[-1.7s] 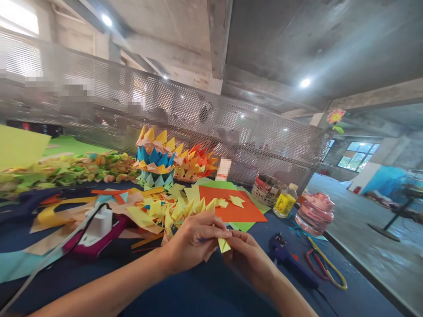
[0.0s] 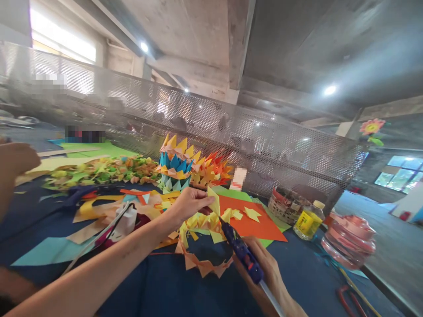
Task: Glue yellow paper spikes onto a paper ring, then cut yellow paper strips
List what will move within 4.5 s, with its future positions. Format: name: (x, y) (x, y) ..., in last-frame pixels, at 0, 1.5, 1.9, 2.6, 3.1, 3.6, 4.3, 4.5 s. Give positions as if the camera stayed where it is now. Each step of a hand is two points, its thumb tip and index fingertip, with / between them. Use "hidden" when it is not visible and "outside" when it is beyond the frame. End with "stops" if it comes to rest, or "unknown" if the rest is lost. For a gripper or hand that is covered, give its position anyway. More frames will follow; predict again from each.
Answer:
blue hot glue gun: (243, 254) (243, 254) (244, 255) (258, 265) (317, 272) (312, 273) stops
peach paper ring with yellow spikes: (205, 245) (205, 245) (205, 245) (205, 245) (205, 245) (205, 245) (219, 241) (220, 246)
folded yellow paper spike: (213, 201) (219, 209) (216, 205) (214, 201) (215, 205) (218, 214) (215, 240) (219, 251)
left hand: (218, 201)/(213, 208) (222, 210)/(207, 218) (220, 205)/(206, 213) (217, 200)/(210, 210) (219, 206)/(215, 212) (220, 211)/(215, 223) (218, 236)/(208, 253) (219, 247)/(210, 265)
right hand: (236, 255)/(235, 247) (238, 257)/(241, 260) (239, 258)/(243, 262) (257, 266)/(256, 265) (315, 277)/(316, 269) (260, 265)/(257, 251) (211, 274)/(208, 285) (214, 287)/(204, 288)

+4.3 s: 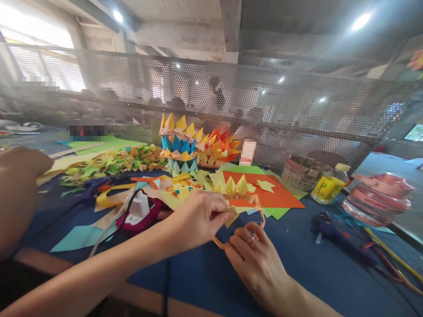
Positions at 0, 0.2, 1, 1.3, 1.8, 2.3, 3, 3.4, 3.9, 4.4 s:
peach paper ring with yellow spikes: (235, 216) (236, 220) (237, 218) (235, 217) (234, 217) (231, 219) (230, 221) (229, 221) (226, 212) (226, 215)
folded yellow paper spike: (231, 216) (236, 225) (232, 231) (230, 233) (232, 239) (229, 245) (230, 238) (230, 239) (215, 214) (212, 220)
left hand: (233, 212)/(224, 228) (236, 221)/(228, 239) unknown
right hand: (230, 245)/(229, 255) (234, 258)/(225, 257) (232, 247)/(233, 255) (230, 242)/(237, 250) (230, 243)/(240, 254) (234, 243)/(240, 255) (230, 242)/(239, 256) (230, 243)/(238, 255) (246, 226)/(241, 224) (249, 224)/(240, 223)

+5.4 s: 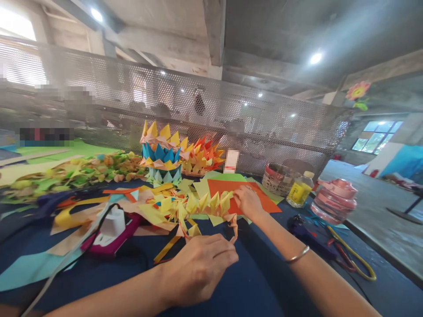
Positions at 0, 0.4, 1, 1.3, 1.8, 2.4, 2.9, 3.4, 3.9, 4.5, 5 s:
blue hot glue gun: (307, 238) (307, 238) (307, 238) (307, 238) (307, 235) (299, 221) (269, 249) (268, 250) (269, 253) (272, 260) (302, 243)
folded yellow paper spike: hidden hidden (244, 209) (242, 216) (241, 223) (237, 222) (233, 223) (234, 222) (233, 220) stops
left hand: (228, 262)/(242, 264) (235, 246)/(244, 248) (234, 200)/(242, 207) (243, 205)/(244, 209) (248, 219)/(247, 220) (241, 208)/(241, 219) (241, 208)/(237, 220) (240, 209)/(237, 221) (239, 207)/(236, 220) (238, 206)/(238, 218) (237, 204)/(238, 213)
right hand: (231, 194)/(233, 192) (262, 192)/(259, 199) (261, 224)/(257, 229) (257, 229)/(249, 232) (322, 241)/(316, 235) (293, 229)/(292, 227) (264, 256)/(267, 257) (264, 260)/(269, 262) (267, 265)/(266, 255) (273, 270)/(276, 272) (302, 253)/(304, 251)

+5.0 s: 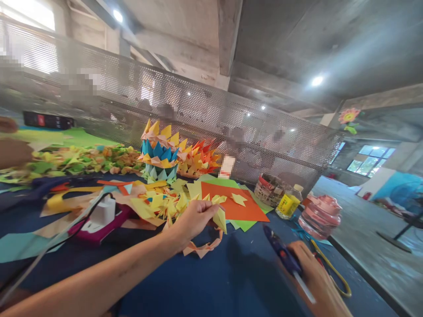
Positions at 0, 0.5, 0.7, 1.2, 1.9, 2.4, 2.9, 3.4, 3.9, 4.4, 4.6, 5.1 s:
blue hot glue gun: (284, 253) (297, 250) stops
peach paper ring with yellow spikes: (196, 225) (196, 225) (196, 225) (196, 225) (196, 225) (192, 223) (190, 229) stops
folded yellow paper spike: hidden hidden hidden hidden hidden (175, 225) (172, 234) (172, 237) (172, 233) (170, 231) stops
folded yellow paper spike: (220, 219) (221, 222) (222, 222) (209, 223) (202, 218) (196, 226) (194, 237) (190, 245) (189, 244) (188, 247) (189, 247) (189, 250)
left hand: (224, 206)/(224, 215) (224, 207)/(226, 217) (227, 210)/(227, 221) (217, 213)/(215, 226) (199, 221)/(203, 214) (183, 239)/(188, 238) (179, 252)/(186, 255) (180, 248)/(184, 255) (187, 245)/(179, 255) (187, 245)/(189, 236) (184, 247)/(185, 255) (184, 250)/(189, 259)
right hand: (281, 260)/(283, 259) (294, 248)/(294, 238) (267, 230)/(262, 230) (216, 220)/(214, 226) (210, 223)/(208, 227) (204, 229)/(203, 235) (204, 239)/(203, 244) (202, 248)/(199, 250) (199, 245)/(197, 253) (198, 248)/(196, 254) (199, 247)/(197, 253) (186, 262)/(190, 249)

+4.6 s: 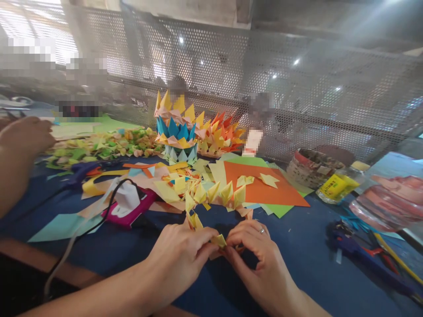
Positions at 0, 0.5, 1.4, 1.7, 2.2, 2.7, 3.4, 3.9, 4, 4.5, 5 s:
folded yellow paper spike: (196, 222) (195, 220) (193, 224) (193, 224) (194, 225) (194, 225) (194, 224) (194, 223) (194, 223) (193, 224) (197, 212)
folded yellow paper spike: (219, 240) (219, 243) (217, 242) (216, 245) (216, 246) (217, 250) (217, 246) (217, 247) (216, 246) (215, 249) (210, 239)
left hand: (213, 239)/(215, 247) (214, 242)/(220, 253) (206, 243)/(204, 252) (203, 245)/(205, 252) (204, 247)/(207, 254) (205, 247)/(204, 257) (211, 248)/(209, 256) (209, 251)/(207, 258) (208, 254)/(209, 254) (206, 247)/(204, 256) (197, 238)/(206, 245)
right hand: (231, 243)/(229, 251) (216, 256)/(220, 243) (217, 245)/(224, 256) (216, 250)/(222, 258) (218, 251)/(224, 258) (218, 249)/(222, 262) (218, 253)/(225, 263) (218, 252)/(225, 259) (218, 251)/(226, 259) (216, 250)/(223, 262) (221, 256)/(220, 246)

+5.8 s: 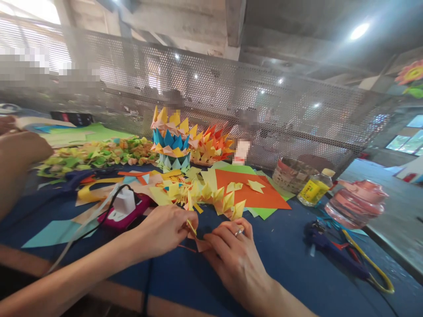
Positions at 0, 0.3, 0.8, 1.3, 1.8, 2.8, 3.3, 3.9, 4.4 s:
folded yellow paper spike: (234, 187) (234, 187) (234, 187) (232, 187) (254, 189) (232, 220) (243, 221) (244, 218) (246, 221)
left hand: (182, 227)/(193, 234) (184, 224)/(197, 226) (228, 229)/(224, 243) (245, 267)/(224, 271) (234, 248)/(233, 252) (231, 214)/(241, 228) (232, 211)/(235, 219) (243, 221)/(245, 207) (249, 225)/(251, 224)
right hand: (206, 243)/(203, 242) (214, 238)/(210, 232) (253, 194)/(254, 199) (234, 189)/(233, 183) (251, 190)/(250, 190) (250, 218)/(261, 200) (255, 222)/(254, 217) (255, 219)/(256, 226) (248, 224)/(247, 227)

